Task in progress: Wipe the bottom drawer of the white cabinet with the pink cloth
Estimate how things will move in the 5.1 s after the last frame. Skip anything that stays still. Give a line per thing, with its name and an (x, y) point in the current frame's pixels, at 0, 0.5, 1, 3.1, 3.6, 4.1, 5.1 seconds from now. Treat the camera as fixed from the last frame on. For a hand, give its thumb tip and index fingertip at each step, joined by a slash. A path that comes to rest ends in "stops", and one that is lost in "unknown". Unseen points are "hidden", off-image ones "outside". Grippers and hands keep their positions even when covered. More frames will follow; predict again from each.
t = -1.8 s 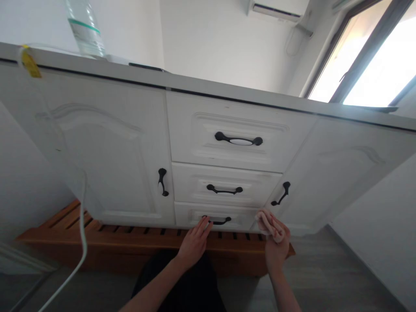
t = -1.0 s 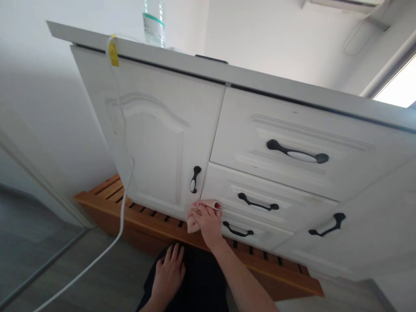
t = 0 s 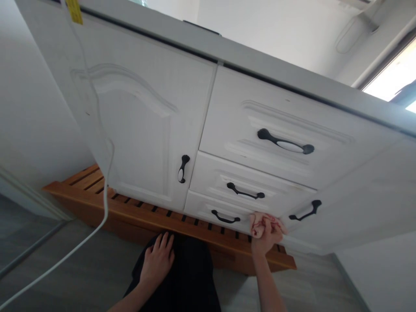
pink cloth: (263, 224) (237, 232) (225, 212) hidden hidden hidden (234, 286)
left hand: (168, 251)/(172, 237) (167, 252)/(171, 237) (168, 252)/(172, 237) (167, 251)/(171, 238) (166, 253)/(171, 238) (168, 255)/(173, 240) (231, 278)/(234, 257)
right hand: (258, 225)/(263, 220) (238, 238)/(239, 230) (220, 212)/(227, 200) unknown

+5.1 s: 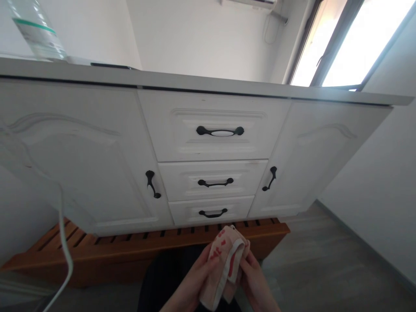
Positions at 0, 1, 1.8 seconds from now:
pink cloth: (225, 263) (213, 289) (222, 257)
left hand: (218, 256)/(222, 240) (219, 265)/(226, 259) (217, 255)/(218, 253)
right hand: (237, 251)/(232, 245) (228, 265)/(217, 263) (231, 260)/(227, 254)

